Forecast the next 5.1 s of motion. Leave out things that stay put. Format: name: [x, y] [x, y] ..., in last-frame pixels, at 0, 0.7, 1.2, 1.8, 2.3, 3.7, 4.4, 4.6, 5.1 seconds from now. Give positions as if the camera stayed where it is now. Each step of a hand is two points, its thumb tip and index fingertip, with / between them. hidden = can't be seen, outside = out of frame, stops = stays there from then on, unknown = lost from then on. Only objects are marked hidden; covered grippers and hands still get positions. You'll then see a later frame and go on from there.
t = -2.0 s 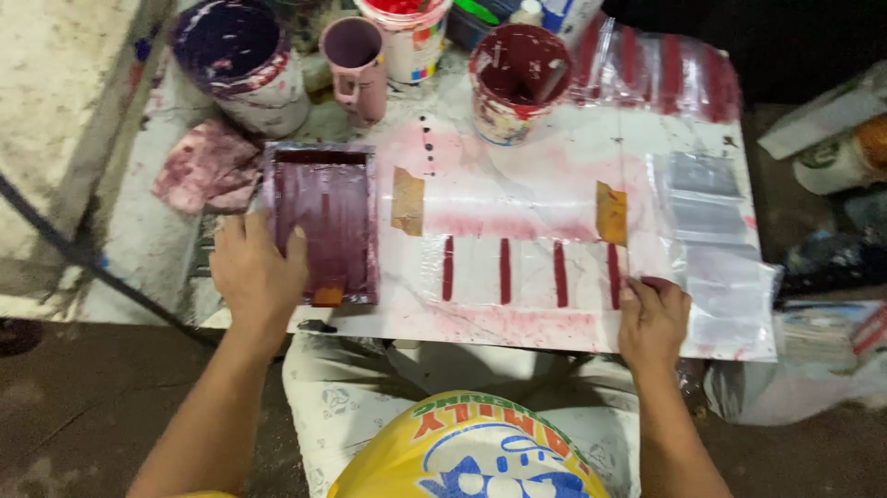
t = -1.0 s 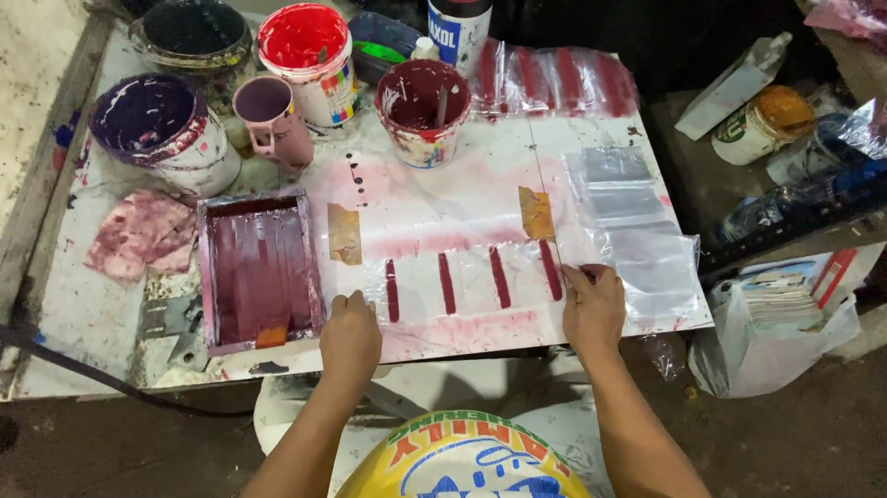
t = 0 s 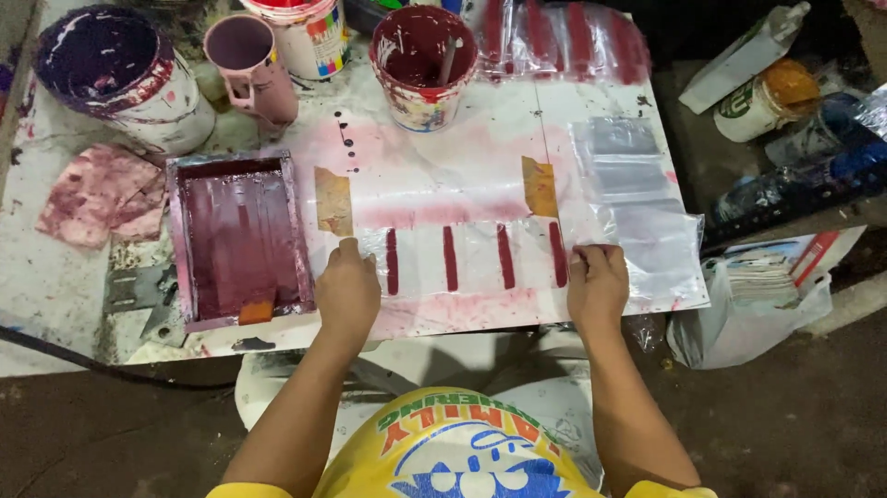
clear plastic sheet with four red stripes: [477, 257] [477, 258] [479, 256] [479, 258] [496, 218] [590, 19] [571, 25] [566, 31] [576, 23]
left hand: [366, 260]/[356, 256] [365, 252]/[361, 237] [368, 246]/[365, 244] [375, 246]/[373, 243] [381, 215]/[375, 220] outside [488, 1]/[485, 14] [495, 2]/[492, 13] outside
right hand: [578, 256]/[577, 251] [583, 235]/[578, 222] [583, 235]/[580, 231] [580, 236]/[577, 234] [612, 210]/[614, 213] [684, 15]/[683, 19] [655, 22]/[659, 25] [655, 22]/[648, 27] [694, 40]/[701, 34]

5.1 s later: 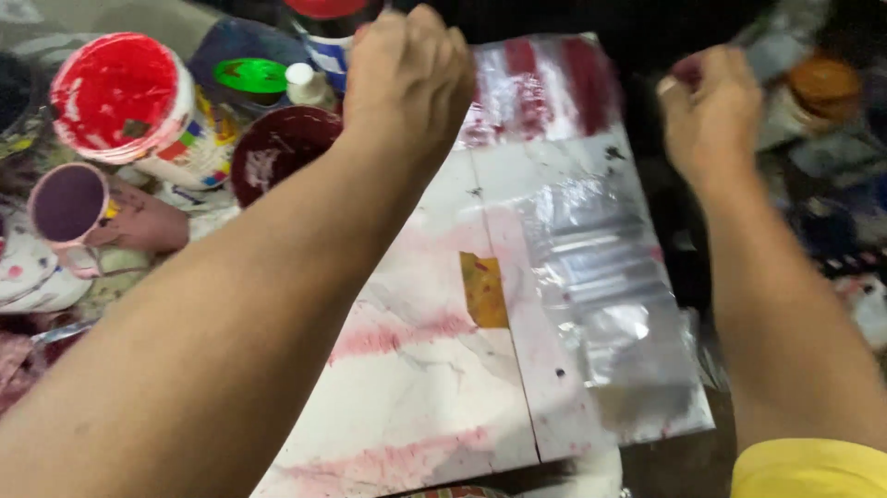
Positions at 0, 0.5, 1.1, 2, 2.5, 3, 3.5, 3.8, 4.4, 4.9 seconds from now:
left hand: [433, 75]/[438, 71] [485, 300]/[486, 299] [576, 239]/[564, 207] [576, 212]/[555, 223] [556, 221]/[537, 212] [525, 223]/[545, 220] [561, 197]/[554, 210] [561, 192]/[558, 216] [553, 190]/[552, 198] [558, 216]/[552, 211]
right hand: [672, 82]/[681, 73] [655, 315]/[651, 302] [618, 369]/[620, 353] [620, 366]/[617, 351] [624, 375]/[614, 352] [623, 376]/[616, 352] [625, 376]/[616, 354] [623, 374]/[617, 351] [615, 366]/[614, 351] [617, 367]/[616, 351]

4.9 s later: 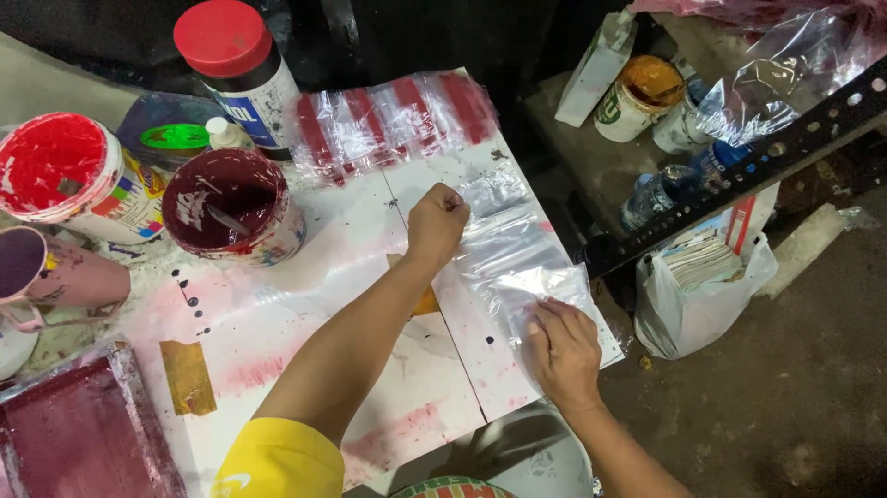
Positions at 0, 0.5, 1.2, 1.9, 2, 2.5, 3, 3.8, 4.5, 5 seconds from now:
left hand: [466, 212]/[460, 209] [472, 214]/[474, 214] [468, 213]/[470, 210] [495, 232]/[483, 225] [490, 231]/[482, 229] [491, 191]/[478, 204] [460, 164]/[455, 189] [481, 207]/[479, 212] [477, 237]/[479, 230] [475, 233]/[480, 228]

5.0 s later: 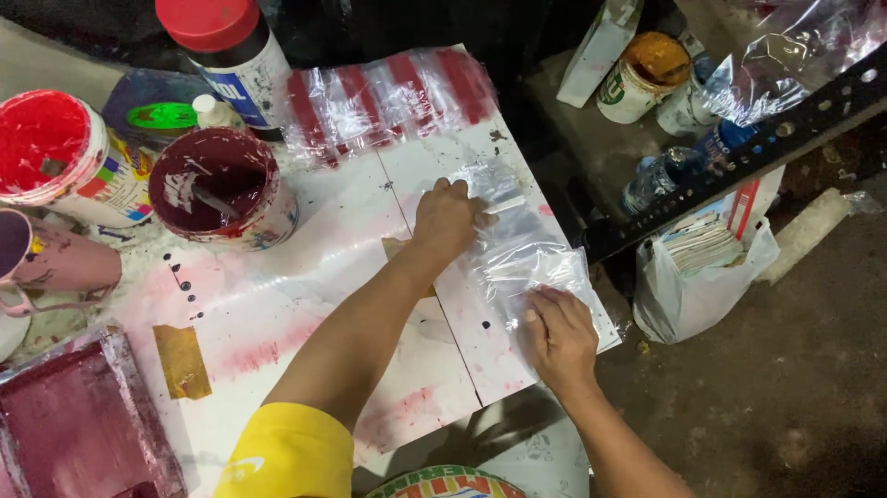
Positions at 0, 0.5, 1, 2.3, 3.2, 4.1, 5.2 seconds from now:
blank clear plastic sheet: [520, 252] [522, 250] [521, 253] [527, 264] [523, 236] [479, 160] [464, 253]
left hand: [472, 217]/[477, 212] [495, 225]/[489, 193] [509, 233]/[499, 229] [493, 235]/[501, 232] [524, 302]/[513, 241] [529, 305]/[514, 232] [430, 247]/[424, 248]
right hand: [528, 309]/[526, 297] [525, 307]/[524, 294] [522, 306]/[522, 295] [608, 190]/[551, 178] [577, 128]/[517, 129] [523, 34]/[471, 44] [482, 208]/[470, 179]

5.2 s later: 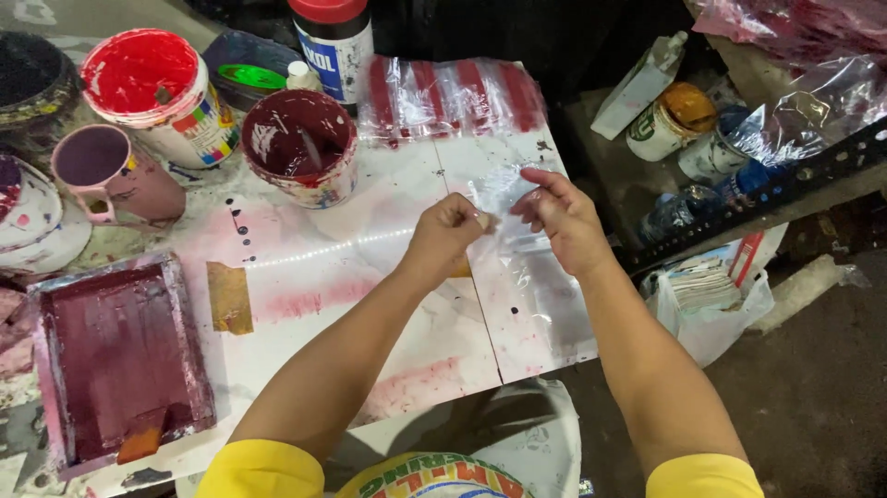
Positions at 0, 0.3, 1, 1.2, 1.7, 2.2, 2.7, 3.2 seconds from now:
blank clear plastic sheet: [516, 235] [475, 229] [397, 222] [412, 213] [424, 190] [389, 192] [330, 258] [336, 310]
left hand: [489, 222]/[484, 222] [444, 204]/[436, 205] [301, 197]/[294, 202] [329, 189]/[319, 192] [319, 149]/[310, 155] [291, 163]/[287, 169] [187, 253]/[175, 260] [190, 322]/[177, 331]
right hand: [537, 198]/[528, 172] [498, 242]/[488, 196] [470, 265]/[462, 253] [487, 252]/[485, 237] [513, 239]/[516, 222] [466, 241]/[465, 195] [442, 279]/[438, 255] [462, 271]/[463, 255]

